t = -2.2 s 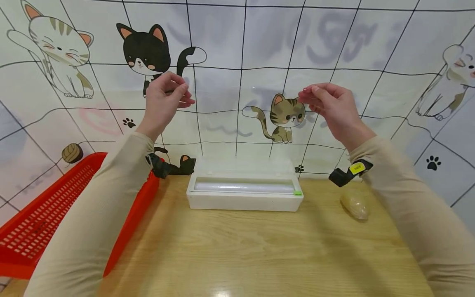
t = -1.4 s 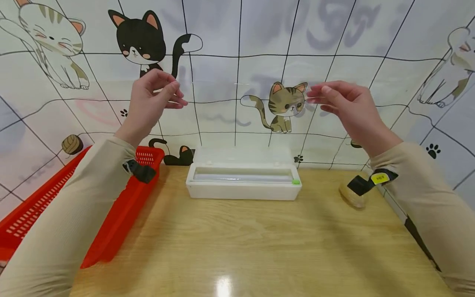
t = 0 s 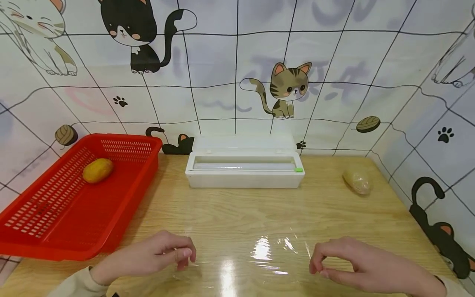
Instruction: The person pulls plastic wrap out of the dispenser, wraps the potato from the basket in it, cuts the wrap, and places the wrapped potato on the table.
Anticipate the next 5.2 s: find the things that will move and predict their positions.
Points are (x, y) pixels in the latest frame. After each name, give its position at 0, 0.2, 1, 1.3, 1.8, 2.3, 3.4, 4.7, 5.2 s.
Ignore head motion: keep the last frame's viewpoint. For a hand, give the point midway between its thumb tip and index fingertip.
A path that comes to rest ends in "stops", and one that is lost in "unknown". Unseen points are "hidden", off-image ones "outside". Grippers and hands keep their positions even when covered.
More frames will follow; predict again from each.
clear plastic wrap sheet: (249, 231) (247, 235) (245, 228) (246, 235) (246, 237) (242, 234) stops
left hand: (193, 259) (199, 272) (203, 280) (205, 278) (205, 276) (198, 246) (136, 147) unknown
right hand: (322, 273) (316, 284) (304, 288) (303, 288) (300, 288) (298, 278) (295, 273) (300, 280) (301, 279)

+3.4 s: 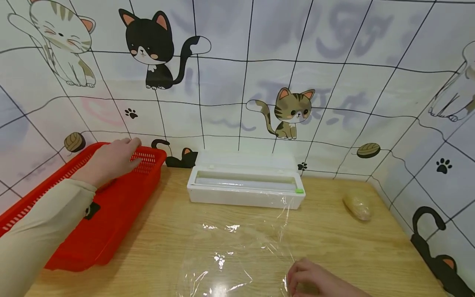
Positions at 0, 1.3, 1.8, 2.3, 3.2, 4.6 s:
clear plastic wrap sheet: (239, 249) (237, 250) (239, 252) (239, 250) (241, 248) (244, 240)
yellow potato: hidden hidden hidden (104, 178) (197, 190) (245, 254)
right hand: (295, 296) outside outside outside (301, 292) (299, 288)

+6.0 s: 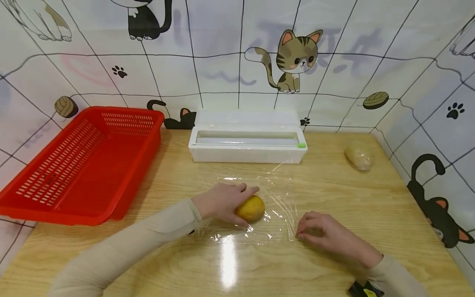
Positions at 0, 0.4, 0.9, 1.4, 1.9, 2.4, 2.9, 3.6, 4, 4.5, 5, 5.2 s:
clear plastic wrap sheet: (249, 200) (249, 199) (249, 196) (248, 193) (248, 191) (247, 190) (246, 187) (248, 188) (248, 183) (246, 181) stops
yellow potato: (249, 208) (246, 207) (246, 207) (246, 207) (246, 207) (246, 207) (246, 207) (246, 207) (245, 202) (246, 197) stops
left hand: (255, 209) (226, 216) (222, 247) (221, 233) (221, 227) (220, 232) (211, 218) (206, 214) (205, 204) (203, 195) (204, 190) (205, 189)
right hand: (301, 238) (304, 237) (304, 226) (301, 215) (300, 208) (298, 204) (298, 200) (300, 200) (297, 194) (293, 191) stops

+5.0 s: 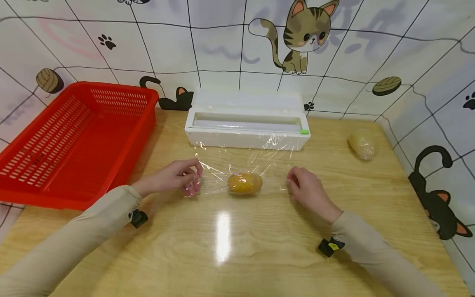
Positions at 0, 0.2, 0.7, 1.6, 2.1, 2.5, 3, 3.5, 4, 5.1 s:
left hand: (201, 178) (201, 177) (204, 181) (207, 186) (211, 186) (207, 186) (206, 185) (206, 187) (204, 188) (193, 188)
right hand: (292, 181) (291, 180) (288, 184) (281, 186) (282, 188) (285, 193) (287, 191) (290, 188) (247, 192) (253, 194)

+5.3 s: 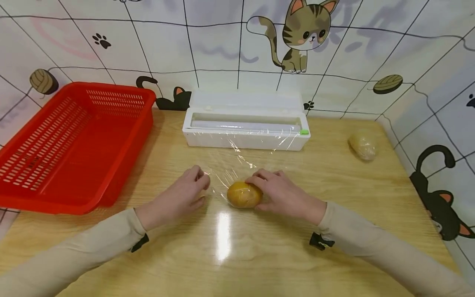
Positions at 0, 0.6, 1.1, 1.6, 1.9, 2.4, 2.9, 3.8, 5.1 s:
clear plastic wrap sheet: (245, 173) (247, 175) (249, 172) (250, 166) (250, 165) (247, 166) (248, 166) (247, 159) (245, 158)
yellow potato: (245, 195) (246, 195) (249, 193) (250, 190) (250, 186) (248, 182) (248, 181) (246, 178) (241, 174)
left hand: (207, 194) (213, 189) (246, 201) (248, 192) (248, 187) (206, 183) (223, 184) (244, 179) (225, 172)
right hand: (254, 196) (255, 197) (259, 195) (257, 191) (257, 188) (255, 184) (256, 184) (249, 175) (249, 175)

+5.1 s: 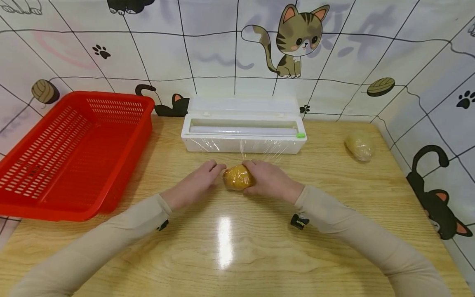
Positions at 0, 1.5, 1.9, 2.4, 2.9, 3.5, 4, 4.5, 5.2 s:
clear plastic wrap sheet: (243, 162) (242, 161) (243, 163) (242, 162) (242, 161) (255, 163) (258, 164) (259, 165) (263, 166)
yellow potato: (239, 177) (242, 174) (242, 172) (241, 167) (242, 164) (242, 164) (243, 165) (244, 166) (246, 168)
left hand: (223, 176) (243, 178) (245, 174) (245, 170) (243, 164) (245, 164) (246, 167) (250, 164) (294, 144)
right hand: (246, 178) (245, 178) (246, 175) (246, 170) (246, 164) (304, 137) (298, 141) stops

